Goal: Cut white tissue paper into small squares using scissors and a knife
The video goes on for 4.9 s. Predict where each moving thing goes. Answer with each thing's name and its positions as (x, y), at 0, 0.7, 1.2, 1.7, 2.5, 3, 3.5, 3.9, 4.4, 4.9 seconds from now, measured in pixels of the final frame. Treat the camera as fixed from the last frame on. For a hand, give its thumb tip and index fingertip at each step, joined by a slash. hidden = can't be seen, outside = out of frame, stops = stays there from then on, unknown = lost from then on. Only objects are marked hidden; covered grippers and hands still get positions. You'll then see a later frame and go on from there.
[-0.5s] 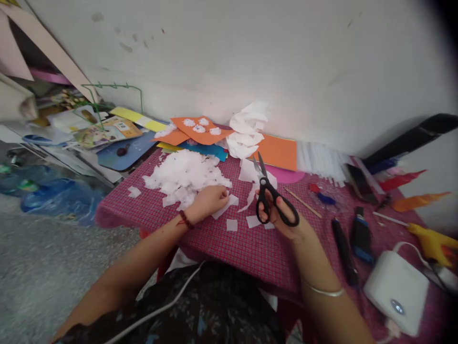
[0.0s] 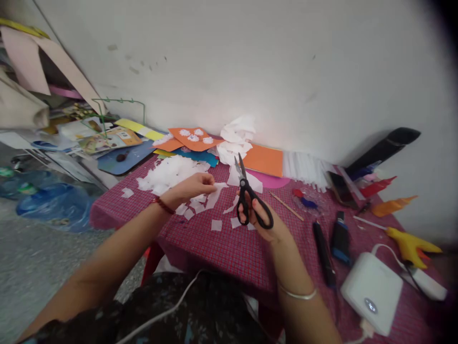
black-handled scissors: (246, 190) (198, 213) (190, 213) (201, 212) (206, 207) (205, 205) (202, 211) (203, 210) (207, 203) (202, 208)
white tissue strip: (215, 194) (168, 177) (169, 187) (185, 184) (184, 184) (183, 182) (187, 188) (188, 188) (185, 181) (186, 184)
left hand: (218, 191)/(212, 190) (173, 172)/(177, 172) (172, 178)/(173, 186) (189, 183)/(187, 193) (185, 182)/(179, 188) (184, 178)/(181, 184) (187, 187)/(181, 195) (188, 188)/(183, 194) (181, 181)/(182, 179) (183, 185)/(185, 177)
right hand: (252, 200)/(238, 196) (207, 227)/(194, 222) (181, 223)/(185, 208) (199, 231)/(200, 204) (199, 212)/(201, 209) (204, 209)/(199, 213) (195, 220)/(196, 213) (196, 217)/(196, 213) (206, 206)/(202, 210) (195, 212)/(197, 214)

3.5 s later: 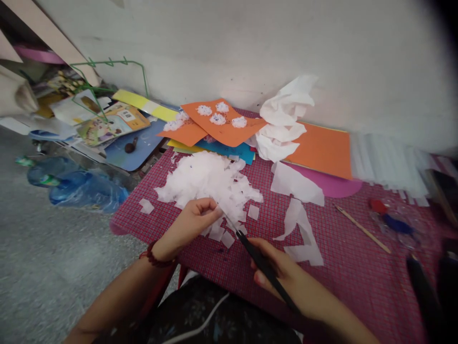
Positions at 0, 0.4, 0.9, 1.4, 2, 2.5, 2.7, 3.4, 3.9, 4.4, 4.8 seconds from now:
black-handled scissors: (252, 250) (253, 250) (258, 240) (252, 248) (251, 247) (254, 246) (256, 246) (251, 248) (254, 244) (257, 251) (252, 249)
white tissue strip: (224, 210) (225, 210) (220, 199) (222, 204) (220, 205) (214, 196) (218, 197) (223, 206) (222, 208) (215, 199) (221, 207)
left hand: (225, 210)/(217, 219) (226, 212)/(219, 218) (216, 203)/(213, 194) (219, 207)/(218, 191) (219, 209)/(218, 190) (213, 199)/(210, 182) (214, 200)/(211, 184) (222, 210)/(222, 193) (221, 213)/(222, 195) (214, 202)/(212, 184) (221, 212)/(221, 192)
right hand: (249, 275)/(240, 246) (249, 269)/(241, 247) (267, 261)/(248, 241) (251, 268)/(242, 247) (248, 271)/(241, 249) (269, 253)/(247, 249) (267, 265)/(246, 253) (254, 271)/(246, 261) (255, 260)/(243, 250) (262, 272)/(246, 249) (247, 269)/(241, 251)

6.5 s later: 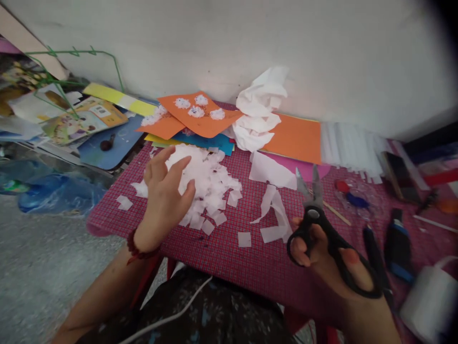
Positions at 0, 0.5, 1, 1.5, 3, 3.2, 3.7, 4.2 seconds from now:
black-handled scissors: (318, 224) (319, 249) (286, 247) (247, 244) (240, 232) (237, 231) (239, 225) (240, 228)
curled white tissue strip: (267, 202) (265, 208) (242, 197) (213, 207) (200, 212) (201, 212) (197, 194) (201, 202)
left hand: (193, 182)/(195, 163) (282, 195)/(268, 193) (246, 190)/(238, 191) (214, 205)/(214, 196) (208, 205)/(204, 210) (207, 208)/(203, 211) (196, 195)/(197, 195) (204, 197)/(207, 198)
right hand: (348, 246)/(298, 226) (350, 272)/(297, 241) (298, 279)/(274, 242) (246, 267)/(235, 232) (244, 249)/(233, 233) (241, 248)/(232, 235) (246, 240)/(237, 237) (245, 244)/(240, 243)

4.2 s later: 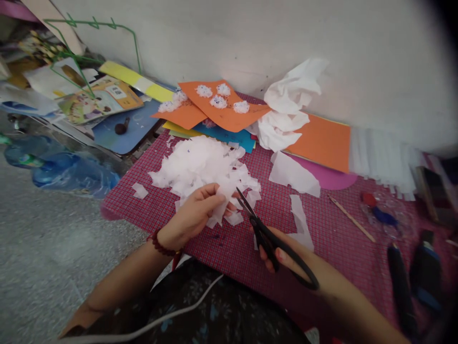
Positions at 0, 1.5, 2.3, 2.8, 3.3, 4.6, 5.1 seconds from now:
black-handled scissors: (263, 233) (266, 237) (263, 240) (265, 237) (263, 242) stops
left hand: (228, 196)/(229, 197) (228, 206)/(222, 209) (231, 204)/(224, 208) (226, 199)/(221, 204) (224, 200)/(218, 205) (220, 199)/(215, 200) (229, 208)/(221, 212)
right hand: (273, 253)/(259, 248) (269, 254)/(256, 239) (266, 261)/(252, 245) (268, 255)/(255, 241) (267, 265)/(256, 249) (272, 265)/(255, 248) (256, 263)/(247, 241)

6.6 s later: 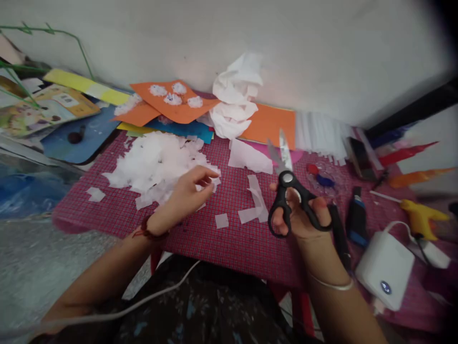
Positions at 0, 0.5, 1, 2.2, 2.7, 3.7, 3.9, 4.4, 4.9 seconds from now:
black-handled scissors: (291, 187) (333, 171) (322, 173) (266, 200) (227, 205) (223, 202) (230, 207) (225, 211) (241, 204)
flat white tissue strip: (249, 215) (249, 215) (249, 215) (215, 178) (196, 172) (187, 182) (185, 181) (194, 186) (193, 181)
left hand: (213, 183)/(219, 175) (263, 179)/(269, 179) (233, 157)/(235, 159) (220, 181)/(214, 182) (193, 176)/(197, 159) (186, 187)/(179, 189) (182, 181)/(176, 186) (190, 188)/(185, 192) (187, 178)/(182, 181)
right hand: (315, 193)/(263, 186) (358, 179)/(314, 166) (339, 181)/(306, 171) (267, 225)/(255, 192) (236, 226)/(219, 202) (228, 224)/(217, 209) (236, 231)/(220, 209) (216, 230)/(213, 206) (235, 220)/(232, 198)

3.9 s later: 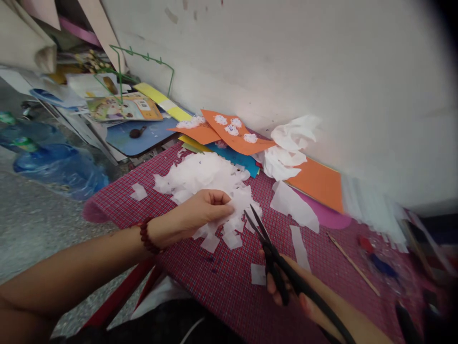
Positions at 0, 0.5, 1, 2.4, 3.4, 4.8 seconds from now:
black-handled scissors: (277, 261) (272, 264) (291, 262) (278, 268) (277, 265) (285, 262)
flat white tissue strip: (236, 211) (240, 219) (240, 213) (235, 223) (237, 221) (232, 214)
left hand: (238, 212)/(229, 214) (241, 221)/(233, 223) (240, 209)/(233, 210) (238, 217)/(232, 217) (243, 224)/(236, 224) (230, 217)/(225, 214)
right hand: (292, 303)/(256, 255) (264, 290)/(252, 249) (287, 284)/(274, 247) (276, 294)/(261, 250) (278, 294)/(260, 248) (281, 287)/(268, 250)

